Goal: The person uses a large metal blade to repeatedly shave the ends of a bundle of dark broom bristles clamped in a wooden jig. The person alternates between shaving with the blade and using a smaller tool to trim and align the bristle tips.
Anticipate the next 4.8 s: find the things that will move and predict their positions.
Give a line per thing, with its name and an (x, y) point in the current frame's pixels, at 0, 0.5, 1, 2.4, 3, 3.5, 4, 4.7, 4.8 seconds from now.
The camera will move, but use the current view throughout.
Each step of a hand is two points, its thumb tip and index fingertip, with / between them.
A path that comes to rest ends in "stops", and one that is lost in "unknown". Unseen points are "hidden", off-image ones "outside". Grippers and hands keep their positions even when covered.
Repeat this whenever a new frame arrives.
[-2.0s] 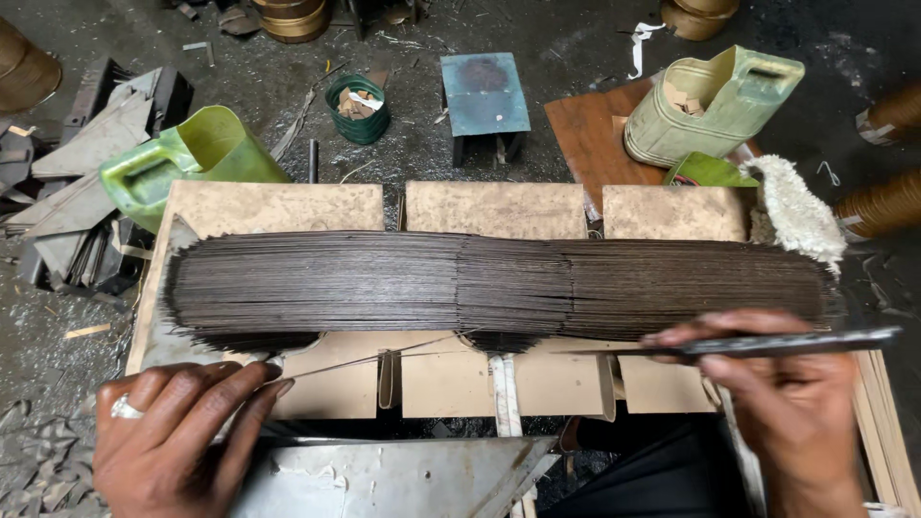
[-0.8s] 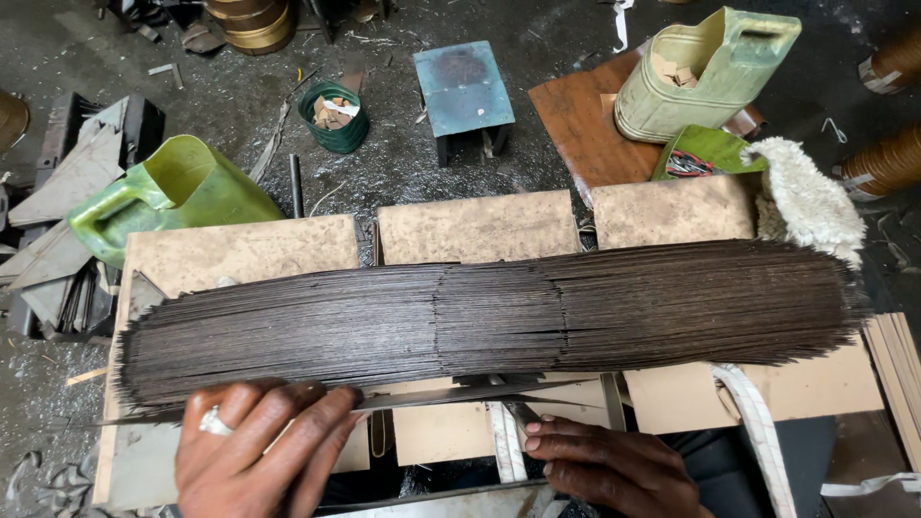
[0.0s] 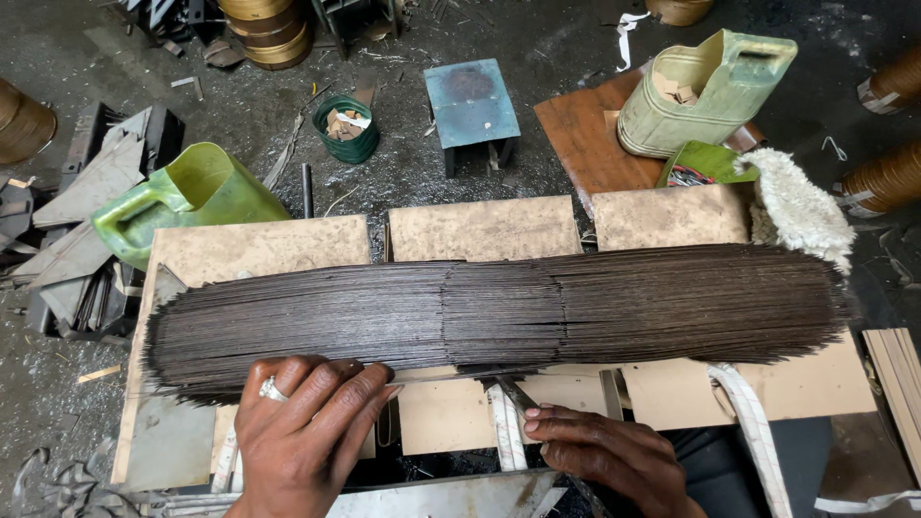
knife with black taped handle: (530, 411) (530, 410) (722, 488) (471, 282) stops
thin grey mitred steel sheet: (367, 380) (356, 372) (336, 374) (312, 364) (304, 370) stops
left hand: (391, 393)/(378, 364) (393, 386)/(388, 358) (373, 384)/(387, 354) (132, 430)/(159, 405) (140, 466)/(190, 395) (181, 454)/(197, 399) (192, 451)/(200, 403) (191, 457)/(205, 415) (193, 455)/(207, 413)
right hand: (568, 467)/(549, 451) (570, 467)/(551, 452) (682, 487)/(683, 459) (397, 361)/(382, 348) (395, 370)/(373, 355) (391, 368)/(380, 356) (372, 374)/(363, 362) stops

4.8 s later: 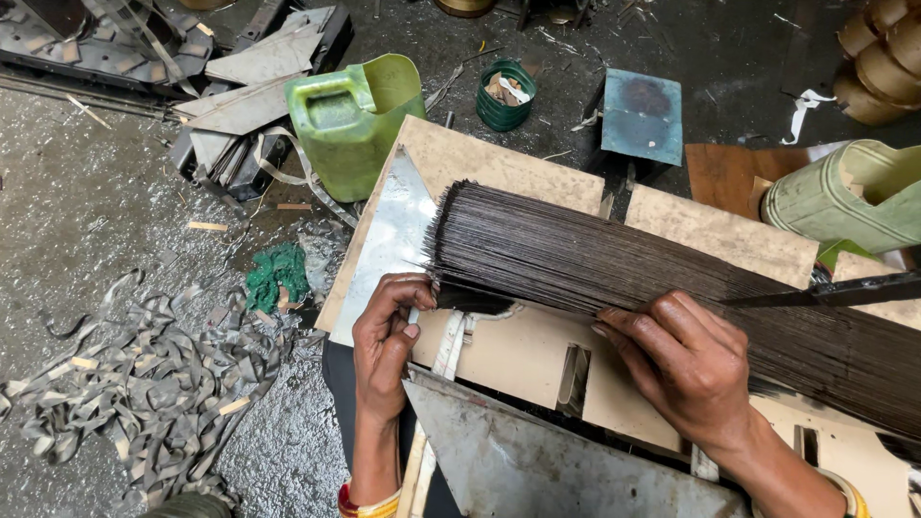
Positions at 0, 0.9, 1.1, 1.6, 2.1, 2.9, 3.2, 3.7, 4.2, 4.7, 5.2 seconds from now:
thin grey mitred steel sheet: (544, 302) (539, 301) (541, 302) (530, 305) (507, 307) (532, 321) (561, 320) (590, 321) stops
thin grey mitred steel sheet: (547, 460) (547, 460) (547, 460) (547, 460) (547, 460) (547, 460) (547, 460) (547, 460) (530, 440) (591, 497) (568, 488)
left hand: (414, 336)/(427, 303) (401, 331)/(426, 280) (418, 312)/(438, 272) (417, 310)/(425, 281) (392, 310)/(410, 281) (413, 322)/(432, 297) (459, 320)/(486, 287) (362, 299)/(385, 252) (420, 376)/(407, 313) outside/(603, 436) outside/(586, 431)
right hand: (610, 329)/(615, 314) (637, 356)/(596, 315) (628, 348)/(594, 316) (661, 370)/(673, 351) (661, 378)/(667, 367) (668, 388)/(670, 361) (677, 393)/(669, 348) (682, 485)/(675, 426) outside/(622, 421) outside/(728, 462) outside/(722, 508)

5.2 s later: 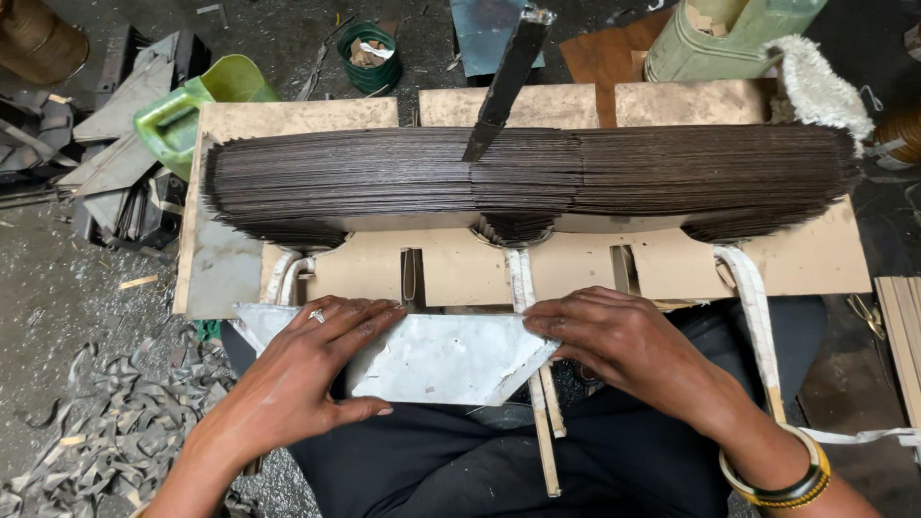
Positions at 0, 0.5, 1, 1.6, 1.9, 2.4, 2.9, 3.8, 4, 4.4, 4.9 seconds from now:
thin grey mitred steel sheet: (417, 357) (416, 323) (441, 319) (417, 356) (415, 354) (422, 349) (434, 308) (414, 321) (402, 326) (398, 342) (393, 344)
left hand: (381, 413)/(402, 304) (351, 392)/(371, 269) (376, 389)/(399, 263) (351, 417)/(397, 300) (365, 416)/(399, 300) (380, 409)/(401, 293) (349, 389)/(374, 264) (364, 387)/(385, 274) (347, 394)/(372, 274) (342, 404)/(377, 291) (347, 405)/(369, 301)
right hand: (558, 359)/(529, 323) (566, 305)/(538, 276) (576, 294)/(550, 261) (561, 345)/(546, 327) (555, 349)/(542, 324) (564, 328)/(548, 313) (599, 239)/(577, 223) (573, 302)/(563, 260) (570, 307)/(563, 233) (562, 339)/(546, 275) (563, 335)/(552, 290)

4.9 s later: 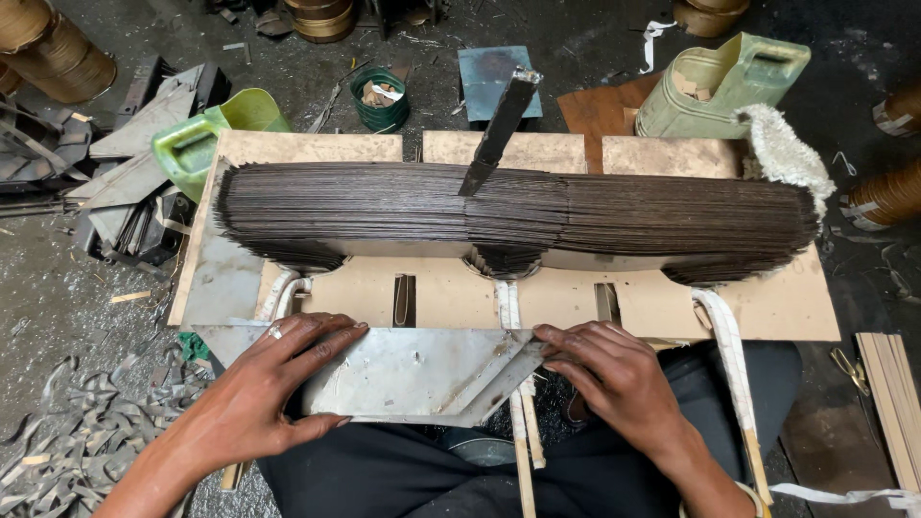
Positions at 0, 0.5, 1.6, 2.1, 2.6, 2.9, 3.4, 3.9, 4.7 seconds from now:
knife with black taped handle: (498, 132) (498, 132) (498, 132) (557, 132) (655, 242) (625, 245) (624, 264) (596, 290) (711, 319)
thin grey mitred steel sheet: (381, 370) (416, 397) (398, 341) (195, 214) (191, 312) (184, 295) (365, 134) (719, 203) (612, 264)
left hand: (332, 428)/(362, 325) (392, 448)/(401, 356) (368, 358)/(366, 332) (188, 304)/(166, 305) (206, 294)/(187, 289) (216, 296)/(197, 286) (320, 237)/(304, 202) (538, 241)/(574, 202) (525, 278)/(576, 248)
right hand: (548, 369)/(538, 325) (462, 458)/(481, 334) (492, 381)/(471, 313) (557, 168)/(552, 153) (628, 257)/(633, 245) (608, 255)/(608, 248) (608, 268)/(600, 263) (584, 280)/(580, 278) (691, 322)/(688, 308)

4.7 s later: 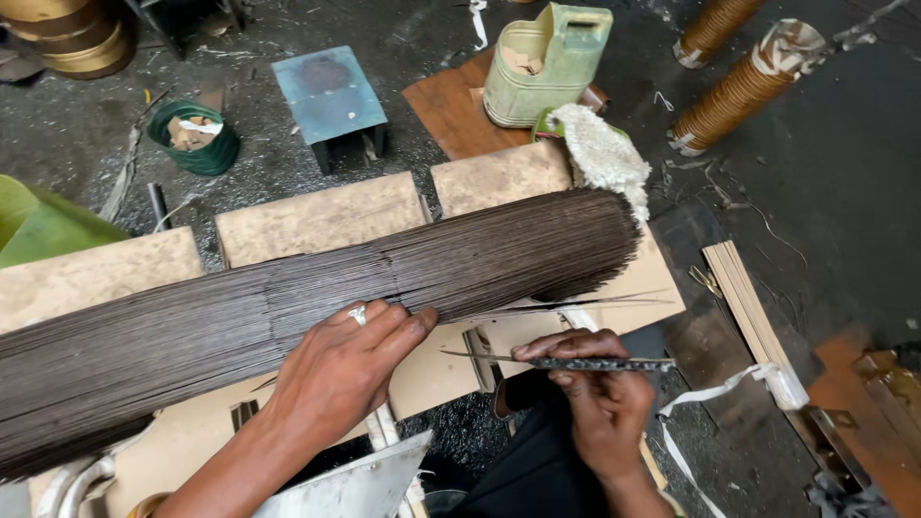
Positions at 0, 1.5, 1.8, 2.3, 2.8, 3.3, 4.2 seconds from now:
knife with black taped handle: (568, 363) (750, 264) (723, 251) (728, 252) (716, 245) (680, 250) (679, 337)
thin grey mitred steel sheet: (468, 319) (530, 300) (523, 297) stops
left hand: (382, 362)/(426, 316) (508, 310)/(517, 296) (505, 309)/(519, 286) (512, 305)/(522, 289) (508, 303)/(520, 287) (516, 304)/(528, 288) (538, 302)/(544, 289)
right hand: (555, 361)/(547, 352) (718, 271)/(714, 276) (692, 256)/(687, 260) (689, 252)/(685, 256) (686, 249)/(680, 248) (667, 256)/(656, 262) (665, 309)/(663, 317)

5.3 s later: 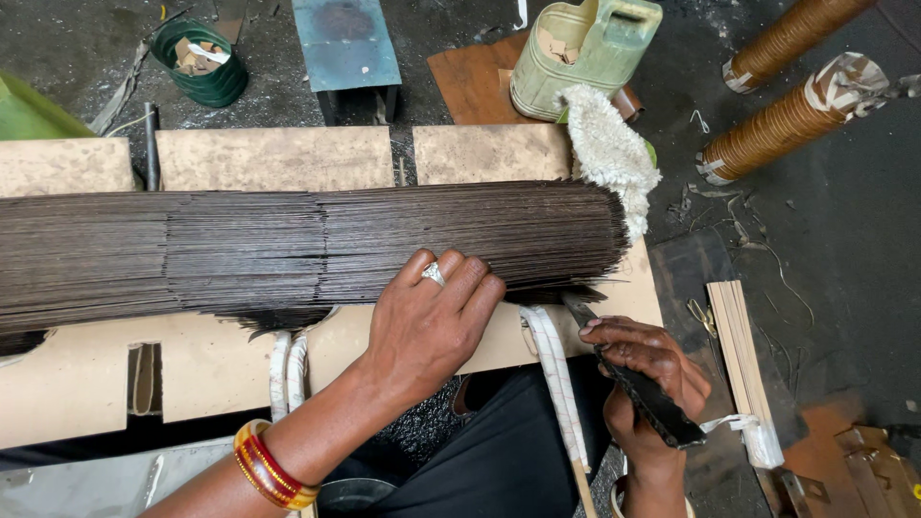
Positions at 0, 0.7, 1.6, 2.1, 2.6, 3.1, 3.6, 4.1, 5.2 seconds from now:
knife with black taped handle: (633, 377) (630, 382) (631, 384) (630, 385) (629, 384) (681, 280) (554, 159) stops
thin grey mitred steel sheet: (468, 292) (466, 294) (470, 293) (473, 297) (473, 296) (463, 297) (437, 287) (469, 288) (441, 280)
left hand: (484, 296)/(489, 289) (490, 306)/(489, 304) (490, 300)/(490, 295) (492, 316)/(494, 311) (493, 314)/(495, 309) (487, 314)/(492, 305) (489, 307)/(487, 281) (464, 323)/(467, 305) (340, 304)/(335, 293)
right hand: (622, 340)/(618, 348) (622, 340)/(618, 348) (628, 341)/(618, 351) (623, 343)/(615, 351) (618, 340)/(617, 353) (660, 285)/(646, 279) (522, 182)/(522, 149) (558, 291)/(538, 271) (581, 273)/(557, 268)

